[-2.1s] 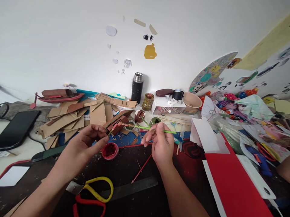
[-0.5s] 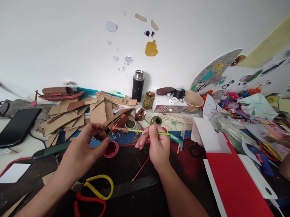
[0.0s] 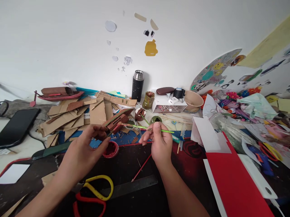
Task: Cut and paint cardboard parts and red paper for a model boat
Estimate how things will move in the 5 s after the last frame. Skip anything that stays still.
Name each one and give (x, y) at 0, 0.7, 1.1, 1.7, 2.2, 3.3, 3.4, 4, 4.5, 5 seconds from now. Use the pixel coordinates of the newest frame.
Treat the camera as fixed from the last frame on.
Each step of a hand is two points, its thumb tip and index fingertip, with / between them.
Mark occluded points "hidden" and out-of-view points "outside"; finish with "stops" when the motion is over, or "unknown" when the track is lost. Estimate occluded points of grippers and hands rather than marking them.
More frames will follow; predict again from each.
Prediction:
left hand: (109, 137)/(104, 132) (109, 138)/(109, 136) (110, 134)/(105, 133) stops

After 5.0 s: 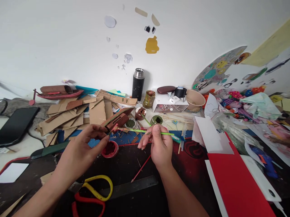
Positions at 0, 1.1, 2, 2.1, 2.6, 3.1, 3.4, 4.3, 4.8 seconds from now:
green paintbrush: (142, 131) (144, 130) (143, 132) (144, 131) (148, 127) (146, 129) stops
thin wooden stick: (112, 130) (112, 129) (115, 130) (115, 131) (115, 131) (115, 130) (97, 122) (97, 106) (98, 107)
left hand: (110, 136)/(104, 133) (110, 135)/(104, 132) (111, 136)/(106, 133) (111, 137)/(106, 134) (111, 137)/(106, 134) (111, 137)/(106, 134) (93, 125)/(89, 120) (98, 107)/(94, 108) (98, 105)/(93, 107)
right hand: (156, 124)/(146, 134) (157, 122)/(148, 133) (156, 123)/(148, 134) (157, 122)/(149, 133) (161, 121)/(152, 131) (160, 122)/(150, 131) (161, 121)/(151, 131) (158, 121)/(149, 131) (157, 121)/(149, 131)

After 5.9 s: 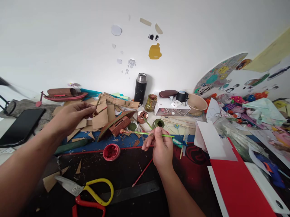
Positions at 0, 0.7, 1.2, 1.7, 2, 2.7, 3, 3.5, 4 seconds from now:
thin wooden stick: (97, 103) (93, 122) (98, 123) (108, 125) (112, 129) (114, 133) stops
left hand: (97, 109)/(93, 111) (94, 121)/(91, 118) (101, 126)/(99, 127) (110, 132)/(109, 127) (116, 137)/(111, 132) (118, 140)/(114, 138) stops

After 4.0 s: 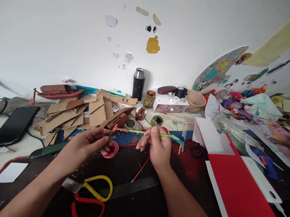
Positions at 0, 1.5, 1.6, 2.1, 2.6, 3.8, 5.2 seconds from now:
thin wooden stick: (111, 133) (108, 140) (111, 137) (112, 133) stops

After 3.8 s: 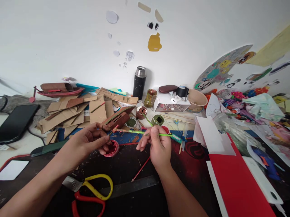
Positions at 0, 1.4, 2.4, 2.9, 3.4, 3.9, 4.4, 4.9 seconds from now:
left hand: (113, 136)/(109, 131) (112, 136)/(108, 131) (113, 136)/(106, 130) (112, 137)/(105, 130) (111, 139)/(106, 131) (109, 138)/(106, 131) (108, 137)/(104, 130) (107, 135)/(104, 129)

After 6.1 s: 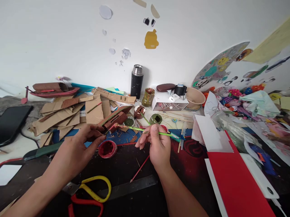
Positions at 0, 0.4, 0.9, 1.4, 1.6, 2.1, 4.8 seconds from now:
green paintbrush: (142, 130) (141, 130) (140, 131) (142, 132) (141, 131) (141, 131) (131, 135)
thin wooden stick: (109, 130) (109, 131) (108, 130) (83, 102) (88, 101) (95, 102) (91, 105)
left hand: (104, 135)/(100, 131) (105, 136)/(101, 132) (105, 135)/(100, 131) (78, 104)/(76, 104) (85, 102)/(82, 104) (93, 103)/(89, 104) (93, 166)/(97, 142)
right hand: (154, 123)/(145, 134) (153, 124)/(145, 134) (151, 123)/(143, 134) (153, 123)/(144, 134) (153, 123)/(143, 134) (152, 123)/(144, 133) (133, 122)/(132, 135)

